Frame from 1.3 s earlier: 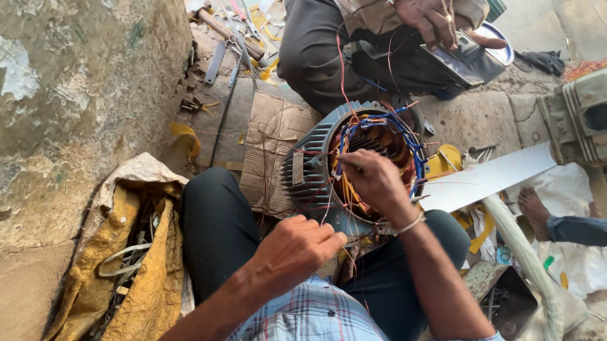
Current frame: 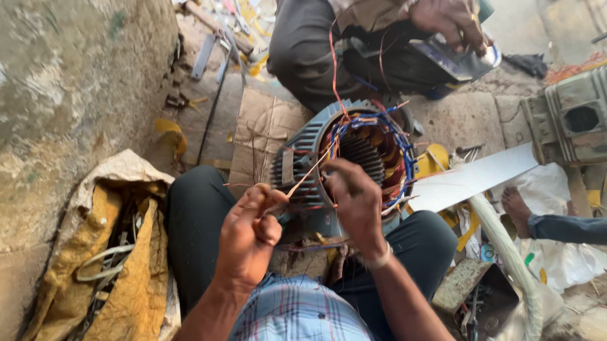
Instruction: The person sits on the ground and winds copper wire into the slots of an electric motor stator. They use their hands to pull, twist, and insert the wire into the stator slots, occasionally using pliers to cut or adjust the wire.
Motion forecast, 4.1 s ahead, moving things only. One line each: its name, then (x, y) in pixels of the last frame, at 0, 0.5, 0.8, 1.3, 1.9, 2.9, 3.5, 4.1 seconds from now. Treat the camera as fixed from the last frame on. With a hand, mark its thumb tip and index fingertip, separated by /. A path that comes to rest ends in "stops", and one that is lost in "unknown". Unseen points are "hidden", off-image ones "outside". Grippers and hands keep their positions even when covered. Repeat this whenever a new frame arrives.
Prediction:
copper wire lead: (307, 174) (304, 174) (307, 181) (336, 195) (315, 196) (311, 189) (302, 167) (366, 193)
small dark scraper blade: (328, 180) (326, 188) (375, 173) (374, 168) hidden (329, 170) (346, 166) (362, 161)
left hand: (255, 198)/(267, 197) (257, 202)/(267, 198) (281, 210)/(290, 214) (325, 253)/(331, 244) (317, 249)/(305, 244) (295, 219)/(293, 238) (252, 192)/(261, 207) (412, 281)/(385, 254)
right hand: (332, 174)/(325, 161) (331, 194)/(325, 180) (369, 177)/(366, 161) (362, 168)/(358, 156) (337, 184)/(332, 175) (332, 168)/(326, 156) (301, 206)/(292, 198) (353, 166)/(349, 159)

